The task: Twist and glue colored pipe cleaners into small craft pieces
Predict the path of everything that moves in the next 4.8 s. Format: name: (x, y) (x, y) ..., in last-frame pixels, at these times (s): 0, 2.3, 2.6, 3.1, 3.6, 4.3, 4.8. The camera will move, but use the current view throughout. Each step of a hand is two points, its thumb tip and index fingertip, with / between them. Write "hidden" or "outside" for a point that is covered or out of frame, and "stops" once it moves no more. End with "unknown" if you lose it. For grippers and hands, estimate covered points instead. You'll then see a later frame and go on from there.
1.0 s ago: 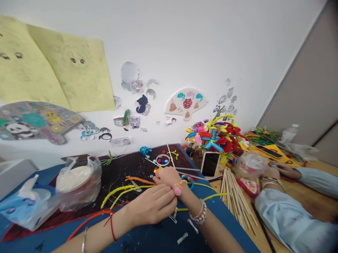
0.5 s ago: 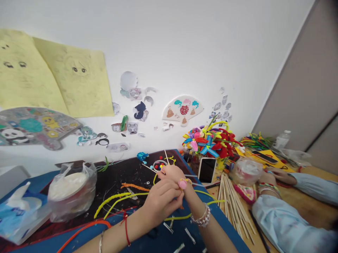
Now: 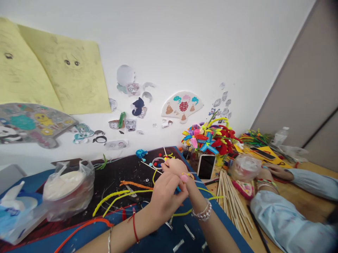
left hand: (183, 181)/(182, 192) (183, 199)/(190, 186) (171, 215)/(193, 189) (166, 223)/(181, 192) (130, 213)/(141, 193) (108, 212)/(110, 215) (103, 208)/(110, 197)

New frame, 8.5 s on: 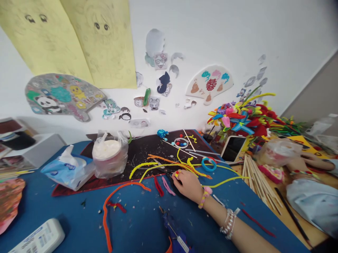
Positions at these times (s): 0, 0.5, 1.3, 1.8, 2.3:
blue hot glue gun with orange trigger: (176, 237) (176, 237) (165, 239) (111, 221) (104, 213)

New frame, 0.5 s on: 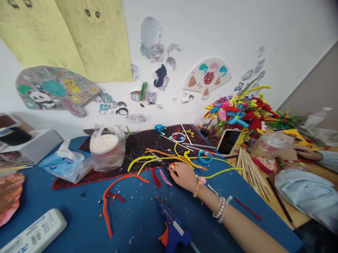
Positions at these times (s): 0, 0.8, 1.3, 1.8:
blue hot glue gun with orange trigger: (174, 228) (161, 224) (110, 209) (103, 202)

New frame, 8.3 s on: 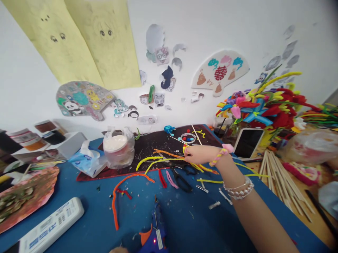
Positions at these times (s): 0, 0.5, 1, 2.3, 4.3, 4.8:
right hand: (187, 159)/(188, 161) (195, 153)/(193, 153) (180, 143)/(178, 142) unknown

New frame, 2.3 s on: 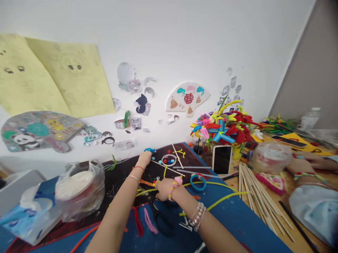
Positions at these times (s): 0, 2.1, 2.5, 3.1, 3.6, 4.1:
left hand: (156, 156)/(154, 154) (156, 212)/(163, 207) (155, 210)/(164, 200) (153, 208)/(164, 201) (154, 210)/(159, 203) (155, 212)/(161, 204)

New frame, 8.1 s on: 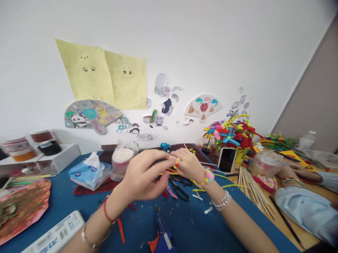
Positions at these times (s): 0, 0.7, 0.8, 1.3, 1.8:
left hand: (168, 174)/(175, 162) (174, 180)/(180, 170) (174, 180)/(179, 171) (175, 175)/(182, 167) (169, 225)/(168, 192)
right hand: (176, 163)/(167, 157) (168, 178)/(165, 178) (169, 177)/(168, 178) (171, 173)/(168, 171) (183, 185)/(180, 184)

